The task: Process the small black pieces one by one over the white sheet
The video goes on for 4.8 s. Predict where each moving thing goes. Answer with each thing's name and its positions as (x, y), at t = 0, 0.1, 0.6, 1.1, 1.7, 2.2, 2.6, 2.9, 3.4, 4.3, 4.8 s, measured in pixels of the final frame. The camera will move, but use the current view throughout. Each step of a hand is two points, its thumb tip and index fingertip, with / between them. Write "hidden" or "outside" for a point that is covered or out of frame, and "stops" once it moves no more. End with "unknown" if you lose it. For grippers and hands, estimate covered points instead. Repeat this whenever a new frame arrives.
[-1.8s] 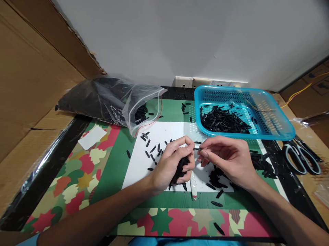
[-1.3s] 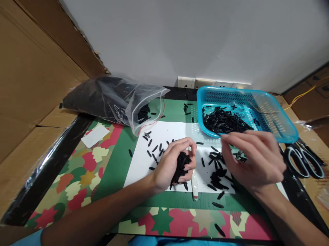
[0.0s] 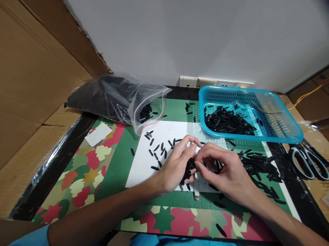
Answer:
left hand: (200, 143)/(200, 148) (199, 142)/(199, 147) (202, 142)/(195, 155) (204, 145)/(195, 163) (200, 143)/(192, 160) (199, 143)/(192, 160) (199, 143)/(193, 157) (199, 143)/(193, 157) (201, 143)/(193, 156) (194, 138)/(195, 154) (202, 142)/(196, 151)
right hand: (198, 162)/(198, 169) (199, 160)/(198, 166) (206, 158)/(201, 158) (207, 157)/(203, 158) (208, 154)/(206, 154) (206, 153)/(204, 152) (206, 152)/(205, 152) (206, 153)/(203, 151) (206, 153)/(203, 152) (222, 141)/(220, 135) (198, 162)/(193, 163)

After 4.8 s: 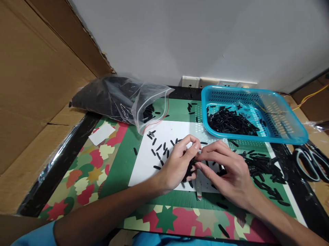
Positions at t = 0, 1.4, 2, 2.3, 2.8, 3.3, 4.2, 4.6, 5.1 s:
left hand: (205, 142)/(199, 151) (201, 141)/(194, 159) (200, 142)/(196, 158) (201, 142)/(197, 158) (204, 144)/(196, 157) (203, 143)/(197, 155) (202, 142)/(197, 157) (202, 143)/(197, 157) (204, 147)/(200, 159)
right hand: (201, 162)/(196, 163) (209, 152)/(206, 152) (209, 151)/(207, 151) (210, 152)/(207, 152) (211, 152)/(208, 151) (211, 153)/(208, 151) (210, 152)/(207, 152) (209, 152)/(207, 154) (207, 154)/(205, 160)

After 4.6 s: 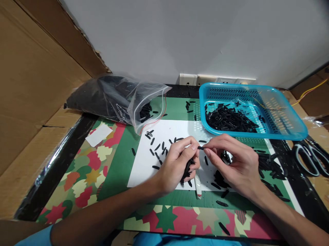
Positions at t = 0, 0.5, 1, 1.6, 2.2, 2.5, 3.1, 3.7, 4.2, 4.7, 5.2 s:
bunch of small black pieces: (187, 171) (189, 172) (191, 172) (190, 174) (191, 162) (191, 163) (190, 175) (190, 173) (190, 175) (192, 165) (189, 172)
small black piece: (201, 148) (202, 150) (203, 150) (205, 151) (208, 156) (208, 158) (207, 156) (208, 159) (209, 158) (208, 161) (204, 153)
left hand: (200, 141)/(196, 156) (202, 146)/(198, 158) (203, 146)/(199, 159) (206, 152)/(201, 161) (209, 158)/(204, 164) (212, 160)/(205, 166) (208, 151)/(205, 160) (210, 156)/(204, 165) (211, 157)/(205, 165) (211, 162)/(201, 171) (206, 145)/(201, 162)
right hand: (208, 150)/(205, 153) (205, 153)/(204, 158) (206, 151)/(206, 159) (208, 151)/(206, 161) (210, 156)/(207, 165) (211, 154)/(208, 163) (210, 153)/(210, 165) (209, 157)/(209, 169) (212, 158)/(211, 167) (210, 158)/(212, 170) (209, 154)/(211, 166)

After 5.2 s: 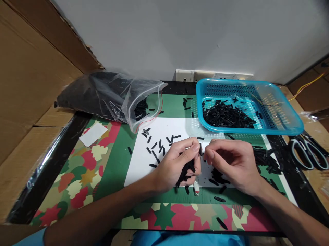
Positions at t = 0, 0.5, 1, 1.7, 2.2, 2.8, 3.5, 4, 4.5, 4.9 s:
bunch of small black pieces: (186, 171) (188, 171) (187, 169) (181, 174) (178, 166) (184, 168) (184, 163) (183, 164) (184, 166) (185, 172)
left hand: (203, 143)/(197, 160) (203, 146)/(199, 161) (202, 142)/(196, 157) (202, 144)/(194, 158) (191, 136)/(191, 153) (193, 137)/(196, 148) (192, 134)/(195, 143) (192, 135)/(192, 149) (195, 138)/(191, 151) (197, 142)/(192, 154)
right hand: (206, 152)/(208, 164) (202, 155)/(204, 168) (204, 154)/(204, 147) (204, 157)/(200, 149) (243, 118)/(241, 108) (193, 166)/(189, 163) (197, 155)/(194, 157) (202, 145)/(200, 149) (204, 143)/(200, 146) (203, 149)/(201, 149)

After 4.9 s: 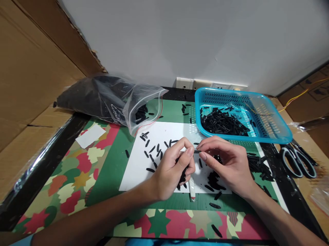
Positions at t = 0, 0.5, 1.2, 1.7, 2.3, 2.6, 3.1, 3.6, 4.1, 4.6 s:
bunch of small black pieces: (182, 176) (184, 177) (184, 177) (182, 176) (184, 177) (184, 177) (184, 176) (182, 174) (180, 169) (183, 176)
left hand: (195, 147)/(190, 159) (196, 150)/(192, 160) (196, 149)/(192, 161) (194, 147)/(190, 161) (194, 148)/(193, 162) (194, 149)/(192, 163) (196, 148)/(192, 164) (196, 148)/(190, 163) (191, 141)/(190, 157) (195, 143)/(198, 155)
right hand: (201, 154)/(199, 154) (199, 156)/(199, 158) (200, 156)/(200, 158) (203, 153)/(200, 161) (205, 153)/(203, 161) (206, 153)/(204, 162) (203, 152)/(204, 163) (201, 160)/(198, 154) (226, 135)/(226, 128) (193, 170)/(186, 171)

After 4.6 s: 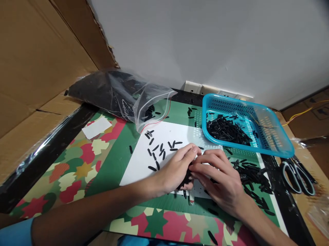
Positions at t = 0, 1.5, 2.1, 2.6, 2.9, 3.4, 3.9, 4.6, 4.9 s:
left hand: (201, 146)/(201, 158) (203, 150)/(195, 163) (202, 149)/(194, 164) (202, 149)/(195, 163) (204, 152)/(199, 165) (203, 153)/(199, 165) (201, 151)/(197, 163) (199, 148)/(195, 159) (199, 147)/(195, 160)
right hand: (196, 172)/(190, 172) (208, 159)/(205, 161) (208, 159)/(205, 159) (206, 156)/(205, 158) (207, 154)/(206, 156) (210, 153)/(205, 154) (207, 153)/(203, 153) (207, 155)/(206, 153) (206, 154)/(206, 154)

